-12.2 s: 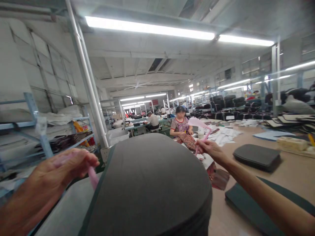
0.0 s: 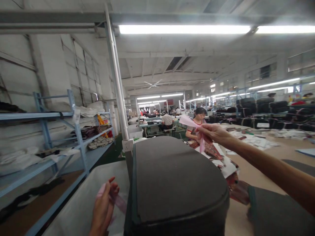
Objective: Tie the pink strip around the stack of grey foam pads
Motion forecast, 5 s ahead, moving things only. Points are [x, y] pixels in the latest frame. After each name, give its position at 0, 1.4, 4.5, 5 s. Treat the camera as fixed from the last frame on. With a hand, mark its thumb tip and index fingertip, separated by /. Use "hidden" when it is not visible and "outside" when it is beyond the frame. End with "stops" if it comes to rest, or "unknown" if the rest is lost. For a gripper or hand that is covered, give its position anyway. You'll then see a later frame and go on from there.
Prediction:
pink fabric strip: [197, 128] [182, 128] [160, 159] [183, 144]
right hand: [197, 129]/[197, 135] [186, 131]/[185, 137] [207, 225]/[205, 225] [209, 194]/[198, 190]

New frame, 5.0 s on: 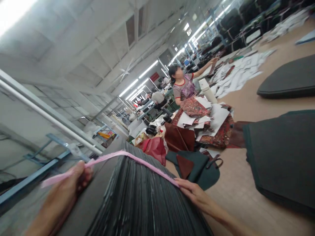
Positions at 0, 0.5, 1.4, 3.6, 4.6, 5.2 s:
pink fabric strip: [121, 153] [103, 164] [65, 181] [59, 177] [44, 185] [70, 184]
left hand: [84, 159]/[89, 176] [66, 173]/[83, 183] [48, 180]/[66, 190] [45, 172]/[54, 187] [34, 181]/[52, 191] [41, 196]/[68, 182]
right hand: [179, 188]/[171, 184] [105, 155]/[100, 146] [62, 210]/[81, 179] unknown

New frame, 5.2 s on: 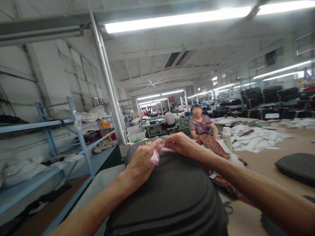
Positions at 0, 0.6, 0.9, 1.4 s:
pink fabric strip: [162, 150] [165, 153] [165, 151] [158, 157]
left hand: [161, 147]/[164, 149] [163, 151]/[160, 158] [158, 150]/[156, 153] [156, 157]/[146, 166]
right hand: [165, 145]/[164, 148] [162, 143]/[160, 147] [156, 149]/[154, 155] [167, 153]/[171, 162]

